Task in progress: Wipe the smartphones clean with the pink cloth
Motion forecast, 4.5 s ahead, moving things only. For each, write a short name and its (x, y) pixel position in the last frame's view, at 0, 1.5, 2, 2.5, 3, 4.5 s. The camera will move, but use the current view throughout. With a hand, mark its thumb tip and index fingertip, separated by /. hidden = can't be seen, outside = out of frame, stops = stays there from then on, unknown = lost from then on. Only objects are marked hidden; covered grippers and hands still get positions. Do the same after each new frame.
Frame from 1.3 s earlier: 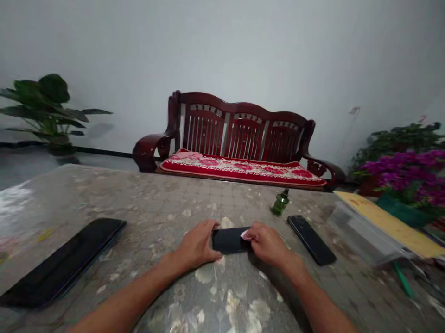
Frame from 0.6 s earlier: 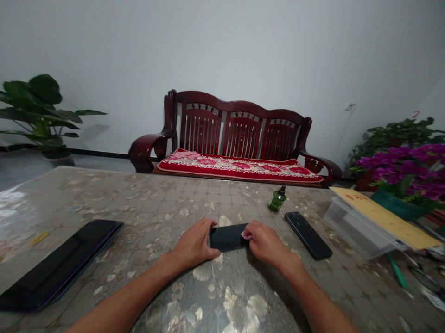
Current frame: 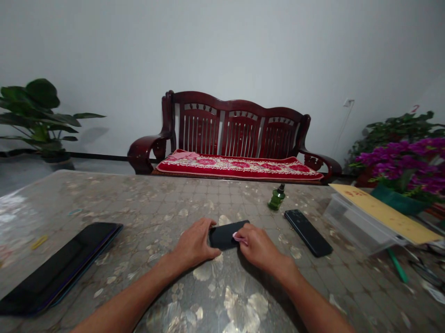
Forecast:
black smartphone: (229, 236) (239, 245) (239, 245) (238, 245) (239, 245) (232, 236)
small pink cloth: (237, 237) (244, 223) (238, 224) (235, 229) (234, 235) (236, 231)
left hand: (216, 250)/(216, 228) (225, 263)/(230, 258) (228, 264)/(235, 258) (228, 265)/(234, 259) (230, 266)/(233, 262) (225, 255)/(226, 257)
right hand: (244, 241)/(236, 244) (246, 222)/(242, 228) (240, 225)/(238, 229) (239, 231)/(233, 234) (239, 237)/(231, 240) (241, 232)/(231, 237)

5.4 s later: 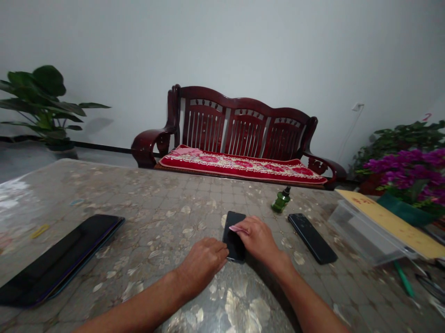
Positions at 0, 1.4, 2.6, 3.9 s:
small pink cloth: (235, 228) (239, 231) (244, 228) (239, 235)
right hand: (238, 228)/(233, 232) (242, 236)/(240, 238) (249, 228)/(246, 228) (245, 238)/(235, 237)

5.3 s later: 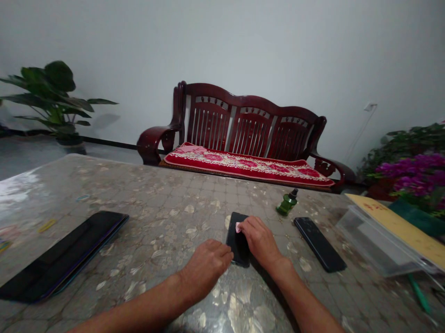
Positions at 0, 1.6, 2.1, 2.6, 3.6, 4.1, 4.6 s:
small pink cloth: (238, 227) (243, 234) (244, 236) (249, 233) (247, 228) (239, 228) (244, 234)
left hand: (230, 259)/(231, 261) (232, 258)/(232, 261) (241, 217)/(242, 208) (215, 231)/(234, 220) (216, 251)/(218, 229) stops
right hand: (242, 229)/(239, 234) (247, 234)/(243, 240) (247, 237)/(242, 243) (253, 234)/(247, 238) (250, 227)/(246, 232) (244, 228)/(240, 233) (248, 235)/(244, 240)

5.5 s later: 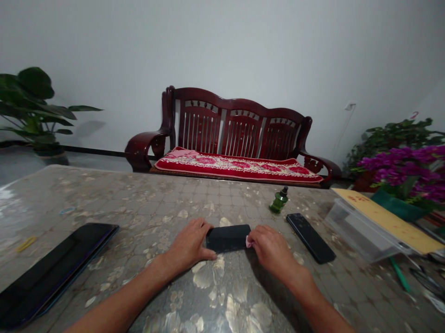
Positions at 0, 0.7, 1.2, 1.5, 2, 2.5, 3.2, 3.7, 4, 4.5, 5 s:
small pink cloth: (249, 241) (237, 245) (229, 245) (243, 227) (245, 231) (242, 229) (235, 228) (233, 228) (237, 227) (239, 230) (242, 232)
right hand: (254, 242)/(248, 248) (244, 244)/(239, 250) (234, 245)/(231, 250) (247, 228)/(242, 232) (251, 232)/(245, 236) (248, 231)/(242, 236) (241, 229)/(235, 233) (239, 229)/(233, 233) (241, 229)/(236, 233) (244, 234)/(238, 236) (248, 235)/(242, 238)

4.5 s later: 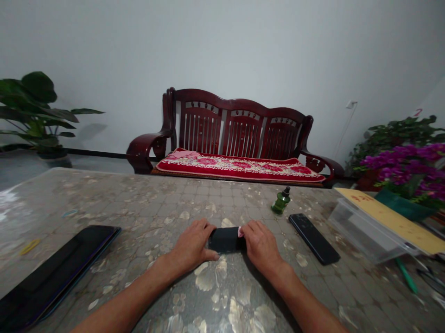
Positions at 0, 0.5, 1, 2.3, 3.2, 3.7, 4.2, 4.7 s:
small pink cloth: (241, 231) (244, 233) (249, 236) (227, 250) (239, 234) (242, 230) (241, 230) (236, 231)
right hand: (246, 235)/(239, 238) (250, 236)/(244, 239) (255, 238)/(247, 242) (236, 250)/(230, 255) (245, 235)/(239, 240) (248, 232)/(242, 236) (246, 231)/(240, 235) (241, 232)/(236, 237)

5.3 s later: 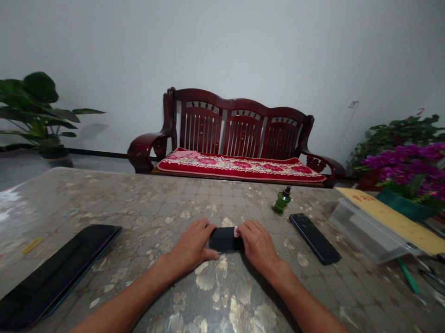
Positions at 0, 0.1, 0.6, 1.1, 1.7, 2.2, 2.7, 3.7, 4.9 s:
right hand: (243, 233)/(237, 237) (246, 230)/(240, 234) (242, 236)/(236, 240) (240, 240)/(234, 244) (246, 237)/(239, 240) (244, 236)/(239, 240) (240, 232)/(234, 237) (239, 237)/(233, 240) (245, 241)/(239, 246)

